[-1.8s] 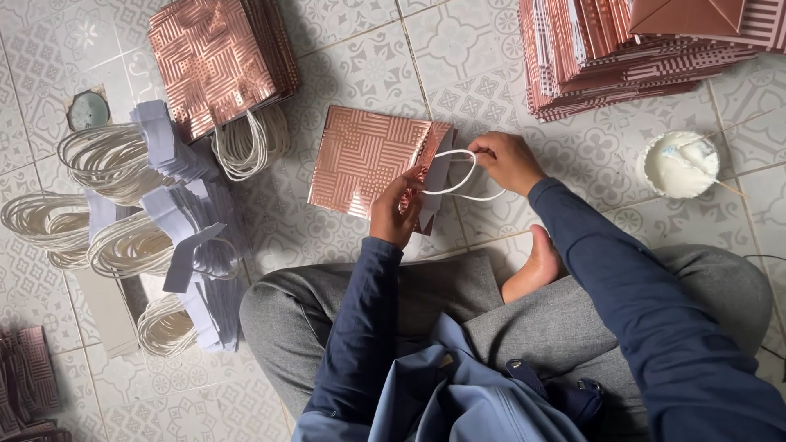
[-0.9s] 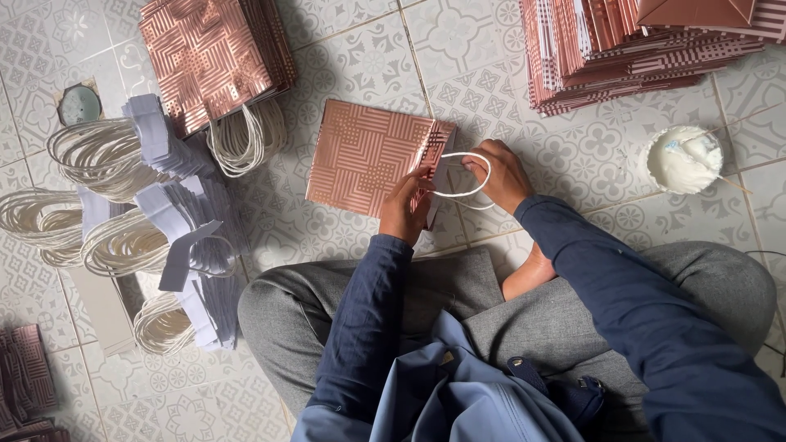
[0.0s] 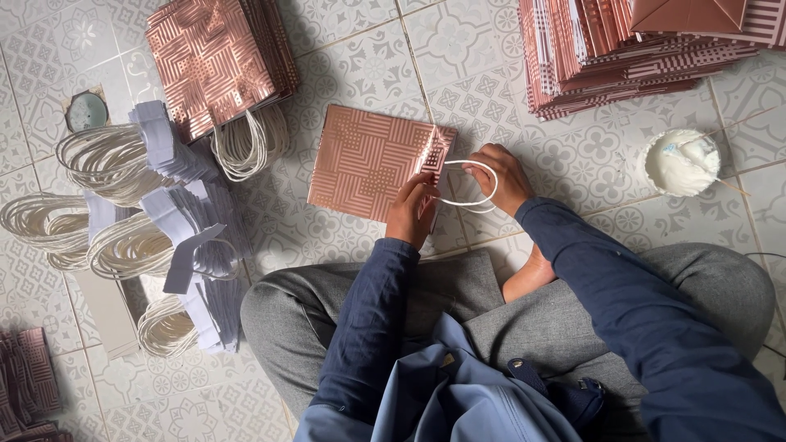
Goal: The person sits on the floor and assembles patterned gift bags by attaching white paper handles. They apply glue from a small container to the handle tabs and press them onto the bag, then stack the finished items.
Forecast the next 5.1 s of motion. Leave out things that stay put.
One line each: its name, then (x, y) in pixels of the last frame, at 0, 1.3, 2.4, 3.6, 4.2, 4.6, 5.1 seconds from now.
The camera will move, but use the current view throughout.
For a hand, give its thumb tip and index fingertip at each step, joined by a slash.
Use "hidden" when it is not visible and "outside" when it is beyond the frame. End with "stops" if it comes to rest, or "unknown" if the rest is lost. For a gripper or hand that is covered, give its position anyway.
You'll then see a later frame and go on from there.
copper patterned gift bag: (378, 166) (380, 162) (380, 162) (246, 26) (203, 44) (206, 56) (206, 56)
pink patterned gift bag with barcode: (718, 18) (718, 18) (718, 18) (718, 18) (718, 18) (718, 18) outside
white cord handle with paper tab: (467, 188) (479, 186) (479, 186) (311, 147) (217, 151) (229, 146) (229, 146)
left hand: (434, 200)/(436, 197) (453, 178)/(456, 148) (435, 163)/(418, 133) (218, 109)/(166, 90) (255, 102)/(212, 84) (498, 53)/outside (591, 6)/outside
right hand: (466, 168)/(464, 166) (482, 145)/(464, 128) (397, 170)/(379, 142) (326, 41)/(331, 4) (268, 79)/(265, 39) outside outside

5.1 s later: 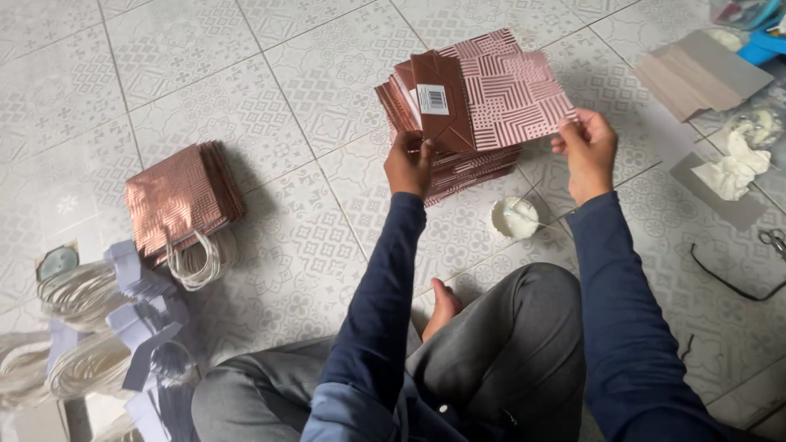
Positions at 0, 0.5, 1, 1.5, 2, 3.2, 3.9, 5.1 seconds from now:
pink patterned gift bag with barcode: (494, 102) (354, 242) (341, 278) stops
white cord handle with paper tab: (157, 356) (157, 356) (157, 356) (162, 364) (125, 418) (118, 359) (107, 372) (454, 247)
left hand: (426, 141)/(420, 136) (296, 304)/(289, 293) (197, 393)/(189, 390) (159, 388)/(133, 394) (93, 427)/(99, 418) (95, 388)/(58, 394) (47, 406)/(38, 415) (421, 253)/(418, 244)
right hand: (564, 120)/(570, 112) (398, 272)/(401, 247) (293, 324)/(287, 300) (198, 349)/(195, 336) (163, 412)/(136, 350) (156, 349)/(149, 317) (145, 354)/(144, 325) (524, 227)/(511, 216)

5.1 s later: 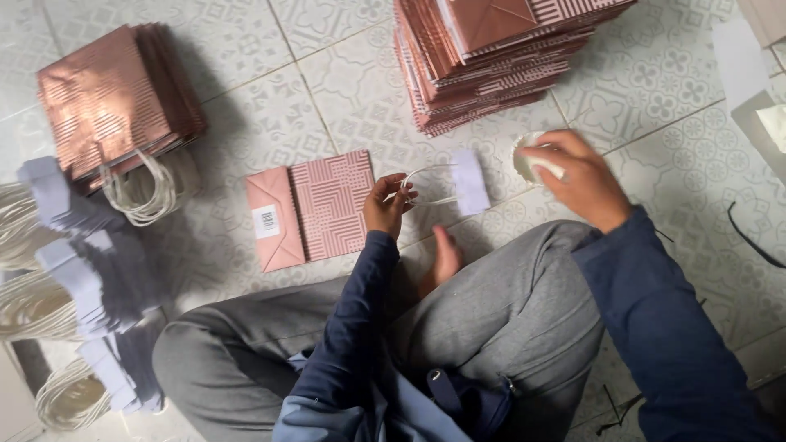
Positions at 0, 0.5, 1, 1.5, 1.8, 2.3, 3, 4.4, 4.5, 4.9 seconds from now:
white cord handle with paper tab: (447, 184) (453, 182) (456, 184) (456, 184) (456, 184) (456, 184) (456, 184) (414, 169) (391, 159) (349, 135)
thin glue applicator stick: hidden (566, 164) (565, 149) (486, 159) (491, 180) (487, 194) (481, 185) (470, 145) (460, 138) (474, 150)
left hand: (406, 189)/(405, 177) (449, 211)/(442, 159) (445, 207)/(443, 165) (447, 207)/(442, 168) (448, 206)/(443, 169) (448, 207)/(442, 171) (449, 207)/(442, 172) (407, 194)/(394, 152) (384, 182)/(371, 142) (349, 148)/(352, 112)
right hand: (538, 168)/(525, 152) (570, 182)/(584, 158) (582, 154)/(581, 145) (486, 156)/(481, 152) (492, 175)/(486, 174) (496, 203)/(487, 205) (492, 193)/(484, 199) (495, 135)/(488, 133) (485, 128)/(479, 126) (490, 145)/(487, 141)

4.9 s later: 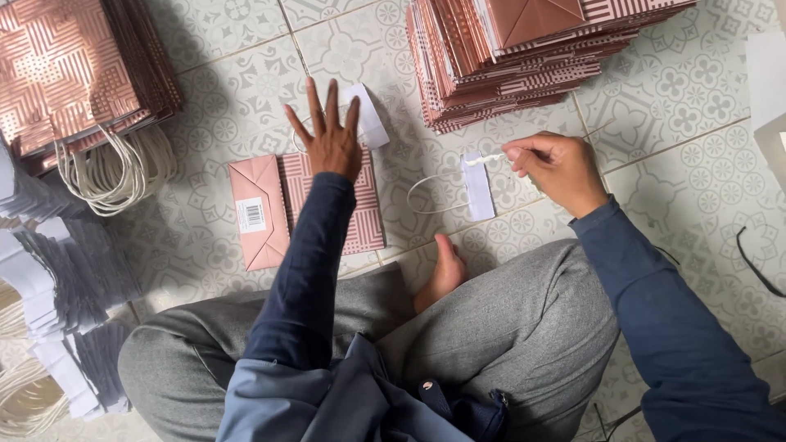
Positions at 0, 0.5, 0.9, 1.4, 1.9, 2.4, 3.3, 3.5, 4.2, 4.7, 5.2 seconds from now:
thin glue applicator stick: (494, 157) (488, 174) (486, 141) (498, 208) (474, 163) (495, 170) (494, 193) (502, 212) (500, 182) (490, 172) (583, 173)
left hand: (350, 138)/(356, 99) (457, 215)/(453, 172) (454, 212)/(451, 175) (454, 211)/(450, 178) (456, 211)/(451, 177) (456, 208)/(446, 177) (457, 209)/(443, 184) (458, 209)/(444, 183) (457, 209)/(444, 183) (456, 209)/(444, 182) (459, 205)/(440, 178)
right hand: (512, 153)/(509, 147) (497, 155)/(492, 154) (501, 130)/(493, 124) (515, 215)/(502, 214) (485, 144)/(477, 149) (507, 176)/(497, 172) (515, 203)/(501, 199) (524, 222)/(511, 221) (511, 174)/(508, 174) (499, 176)/(496, 176) (611, 189)/(603, 175)

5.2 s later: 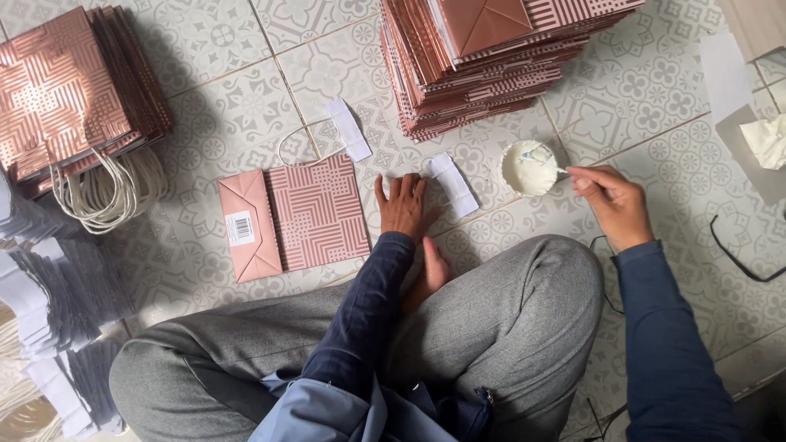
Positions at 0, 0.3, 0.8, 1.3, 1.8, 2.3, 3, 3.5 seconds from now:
white cord handle with paper tab: (440, 193) (440, 193) (440, 193) (431, 190) (417, 194) (428, 150) (399, 218) (380, 203)
left hand: (442, 207)/(422, 182) (437, 211)/(421, 187) (435, 210)/(422, 183) (430, 209)/(413, 174) (411, 213)/(413, 192) (391, 227)/(368, 212) (352, 228)/(349, 227) (338, 231)/(336, 232)
right hand: (579, 181)/(571, 169) (565, 192)/(560, 176) (573, 194)/(561, 176) (571, 195)/(563, 174) (574, 184)/(569, 165) (435, 164)/(432, 156) (401, 210)/(395, 202) (388, 186)/(384, 188)

